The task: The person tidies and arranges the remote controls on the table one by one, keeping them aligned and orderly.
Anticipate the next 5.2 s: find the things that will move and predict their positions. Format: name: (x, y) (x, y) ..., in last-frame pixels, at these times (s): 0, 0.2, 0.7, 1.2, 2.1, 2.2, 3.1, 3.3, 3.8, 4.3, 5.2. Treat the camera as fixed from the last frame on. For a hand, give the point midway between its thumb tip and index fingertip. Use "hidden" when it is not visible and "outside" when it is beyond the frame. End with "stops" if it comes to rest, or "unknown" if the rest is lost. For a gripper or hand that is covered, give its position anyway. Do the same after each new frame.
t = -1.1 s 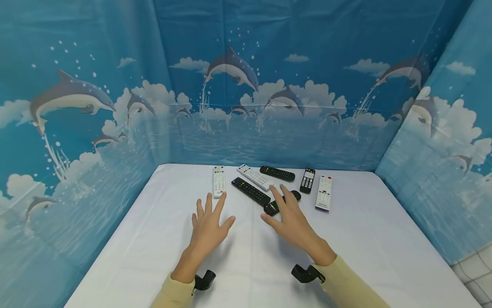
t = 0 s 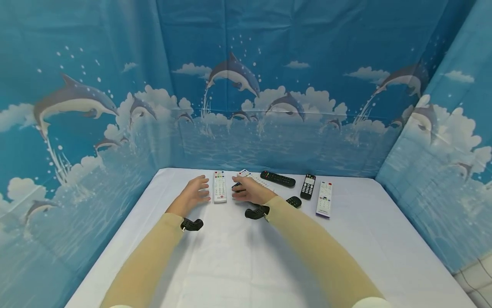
white remote with red logo: (220, 187) (220, 187) (219, 187) (218, 186) (206, 195) (203, 198) (181, 219) (180, 223) (180, 225) stops
left hand: (213, 178) (214, 181) (221, 191) (220, 190) (206, 201) (203, 203) (182, 221) (180, 225) (179, 228) stops
right hand: (241, 178) (238, 182) (233, 192) (231, 190) (220, 199) (217, 202) (196, 220) (195, 223) stops

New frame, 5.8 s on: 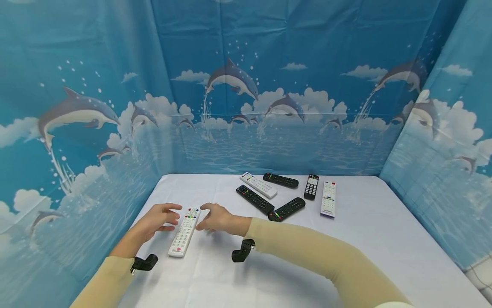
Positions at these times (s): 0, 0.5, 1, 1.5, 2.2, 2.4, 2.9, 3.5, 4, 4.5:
long black rectangular remote: (255, 199) (255, 199) (255, 199) (255, 199) (256, 202) (256, 202) (254, 200) (250, 197) (239, 201) (226, 210)
left hand: (187, 213) (218, 199) (237, 197) (249, 199) (260, 205) (262, 206) (259, 207) (253, 207) (241, 210) (227, 219)
right hand: (205, 218) (224, 209) (254, 198) (271, 196) (273, 202) (273, 203) (270, 203) (263, 199) (254, 202) (242, 208)

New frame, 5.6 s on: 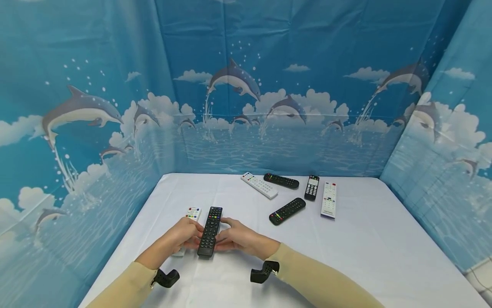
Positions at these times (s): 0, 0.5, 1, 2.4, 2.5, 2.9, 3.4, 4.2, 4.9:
left hand: (208, 233) (209, 229) (209, 229) (241, 186) (245, 187) (252, 186) (259, 188) (268, 194) (268, 193)
right hand: (227, 229) (227, 232) (227, 231) (255, 184) (258, 183) (269, 177) (275, 183) (277, 190) (275, 189)

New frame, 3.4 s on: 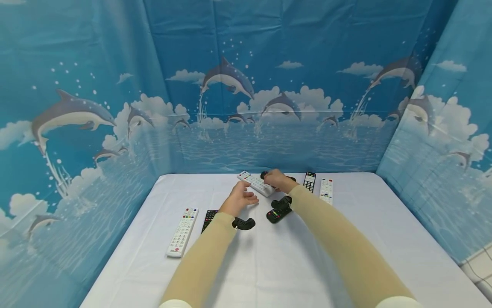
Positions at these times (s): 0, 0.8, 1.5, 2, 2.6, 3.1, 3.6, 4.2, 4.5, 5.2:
white remote with colored buttons: (256, 183) (256, 185) (256, 183) (254, 183) (250, 184) (243, 191) (235, 204) (229, 219) (228, 225) (232, 235)
left hand: (256, 186) (264, 192) (264, 192) (261, 190) (255, 191) (246, 194) (240, 205) (234, 219) (234, 225) (237, 231)
right hand: (271, 181) (273, 188) (272, 187) (269, 185) (265, 184) (257, 192) (251, 205) (248, 216) (248, 221) (252, 229)

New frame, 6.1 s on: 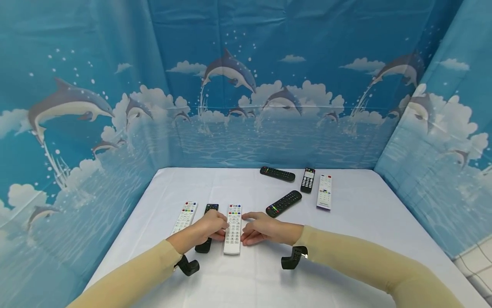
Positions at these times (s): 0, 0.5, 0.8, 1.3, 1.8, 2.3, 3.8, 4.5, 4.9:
white remote with colored buttons: (233, 229) (245, 226) stops
black rounded remote: (284, 204) (284, 204) (284, 204) (284, 204) (284, 204) (289, 204) (285, 201) (273, 214) (266, 221)
left hand: (236, 224) (238, 217) (248, 211) (284, 218) (294, 213) (293, 210) (287, 207) (274, 219) (266, 225)
right hand: (251, 224) (254, 221) (264, 210) (281, 192) (292, 184) (294, 191) (296, 198) (285, 207) (279, 216)

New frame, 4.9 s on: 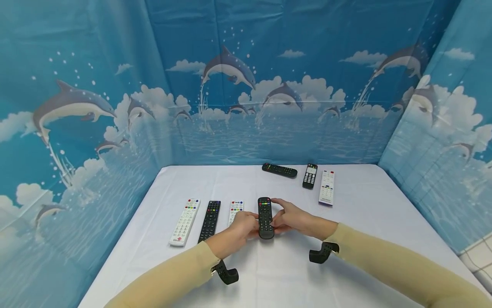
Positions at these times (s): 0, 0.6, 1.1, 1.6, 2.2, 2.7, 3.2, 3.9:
left hand: (267, 221) (262, 222) (259, 217) (259, 218) (262, 205) (264, 183) (267, 169) (267, 171)
right hand: (279, 212) (277, 217) (275, 218) (275, 219) (278, 205) (281, 180) (285, 157) (296, 159)

